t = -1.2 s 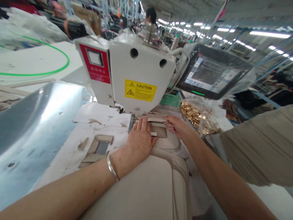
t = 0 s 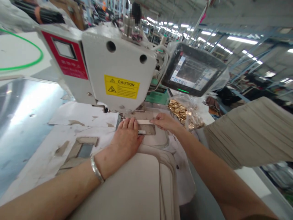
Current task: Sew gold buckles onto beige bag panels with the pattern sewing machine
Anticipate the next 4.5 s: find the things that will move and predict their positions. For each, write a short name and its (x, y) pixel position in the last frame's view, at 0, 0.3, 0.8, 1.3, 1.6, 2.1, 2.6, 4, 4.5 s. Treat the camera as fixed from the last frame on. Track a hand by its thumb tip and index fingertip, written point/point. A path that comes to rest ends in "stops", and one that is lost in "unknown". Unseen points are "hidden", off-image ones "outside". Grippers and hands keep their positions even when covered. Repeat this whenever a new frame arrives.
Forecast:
beige bag panel: (150, 133) (150, 133) (150, 134) (150, 135) (150, 135) (150, 135) (150, 134) (146, 131) (131, 130)
narrow beige strap: (144, 122) (147, 123) (147, 122) (148, 122) (148, 122) (148, 123) (148, 123) (141, 122) (128, 121)
gold buckle: (153, 122) (154, 123) (156, 123) (156, 124) (156, 123) (156, 124) (156, 124) (155, 124) (141, 123)
left hand: (141, 135)/(137, 121) (143, 135)/(145, 123) (144, 135)/(145, 123) (144, 135)/(145, 123) (144, 135)/(145, 123) (144, 135)/(145, 123) (143, 134)/(145, 123) (129, 133)/(130, 128) (118, 131)/(111, 130)
right hand: (150, 122)/(155, 124) (149, 123)/(157, 125) (151, 122)/(157, 123) (153, 121)/(157, 121) (153, 121)/(156, 119) (154, 122)/(157, 120) (152, 124)/(157, 124) (155, 124)/(156, 126) (141, 123)/(143, 126)

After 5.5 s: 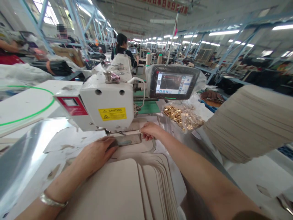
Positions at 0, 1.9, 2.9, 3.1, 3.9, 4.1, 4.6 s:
beige bag panel: (131, 141) outside hidden hidden hidden hidden hidden
beige bag panel: (109, 193) (136, 205) (158, 138) (144, 139) stops
left hand: (117, 146)/(116, 144) (141, 166)/(138, 165) (157, 188)/(155, 164) (153, 182)/(145, 158) (152, 177)/(142, 157) (152, 175)/(141, 156) (151, 172)/(144, 160)
right hand: (141, 133)/(142, 133) (247, 199)/(241, 183) (173, 131)/(170, 131) (156, 130)/(156, 132) unknown

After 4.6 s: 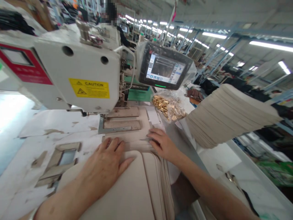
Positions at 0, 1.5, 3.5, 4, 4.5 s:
gold buckle: hidden hidden (153, 103) (142, 126) (139, 130)
left hand: (133, 157)/(126, 146) (128, 153)/(123, 150) outside unknown
right hand: (151, 140)/(146, 136) (151, 141)/(149, 141) (153, 108)/(154, 104) (142, 118)/(139, 121) (136, 126)/(137, 128)

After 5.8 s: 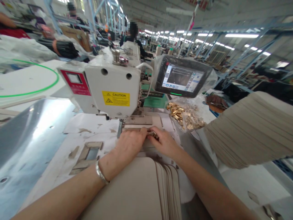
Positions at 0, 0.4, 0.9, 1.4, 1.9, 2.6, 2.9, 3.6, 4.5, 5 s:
narrow beige strap: (146, 133) (149, 127) (143, 125) (142, 126) (141, 126) (142, 125) (143, 126) (144, 125) (143, 126) (136, 126)
gold buckle: (153, 134) (154, 125) (151, 125) (151, 126) (151, 126) (154, 126) stops
left hand: (143, 134)/(141, 135) (146, 137)/(144, 126) (145, 140)/(138, 125) (143, 138)/(134, 125) (143, 139)/(134, 125) (143, 137)/(135, 131) (143, 137)/(135, 131) (143, 137)/(135, 131) (143, 137)/(135, 131) (151, 138)/(150, 132)
right hand: (148, 137)/(147, 135) (149, 125)/(153, 131) (145, 123)/(148, 125) (144, 123)/(148, 125) (145, 124)/(149, 125) (151, 126)/(154, 127) (151, 127)/(155, 130) (150, 125)/(156, 124) (150, 127)/(155, 126) (153, 127)/(155, 128)

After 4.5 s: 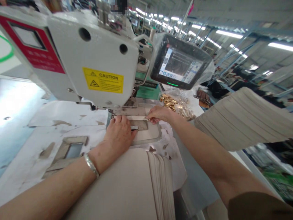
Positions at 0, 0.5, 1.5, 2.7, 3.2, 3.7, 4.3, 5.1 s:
beige bag panel: (141, 126) (146, 125) (140, 126) (108, 123) (127, 123) (137, 122) (137, 124) (187, 174)
narrow beige strap: (136, 118) (128, 118) (132, 118) (103, 114) (124, 116) (131, 115) (132, 117) hidden
gold buckle: (149, 119) (148, 120) (147, 120) (121, 115) (139, 116) (148, 117) (148, 118) hidden
left hand: (136, 130)/(126, 124) (144, 131)/(143, 125) (124, 131)/(122, 127) (90, 122)/(87, 123) (110, 131)/(109, 129) (117, 142)/(116, 144) (116, 156)/(125, 154) (136, 152)/(130, 153)
right hand: (143, 120)/(148, 118) (146, 119)/(149, 120) (145, 119)/(148, 119) (120, 116)/(121, 117) (137, 116)/(139, 116) (146, 116)/(148, 116) (148, 119)/(149, 118) unknown

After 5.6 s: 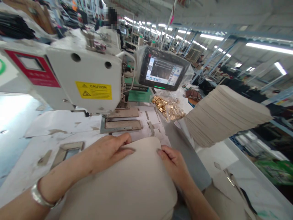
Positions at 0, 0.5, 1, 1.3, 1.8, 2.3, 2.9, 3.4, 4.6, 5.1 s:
beige bag panel: (124, 182) (162, 130) (132, 124) (130, 125) (131, 125) (128, 125) (128, 125) (129, 127) (126, 128) (126, 128)
left hand: (131, 150)/(127, 148) (133, 160)/(132, 159) (139, 161)/(132, 141) (135, 155)/(122, 140) (133, 155)/(121, 143) (132, 154)/(127, 144) (132, 153)/(127, 146) (132, 152)/(126, 146) (28, 135)/(29, 142) unknown
right hand: (158, 152)/(158, 160) (176, 119)/(174, 122) (149, 112)/(148, 116) (144, 113)/(143, 116) (144, 113)/(144, 113) (154, 144)/(147, 134) (153, 142)/(147, 135) (153, 140)/(148, 138) unknown

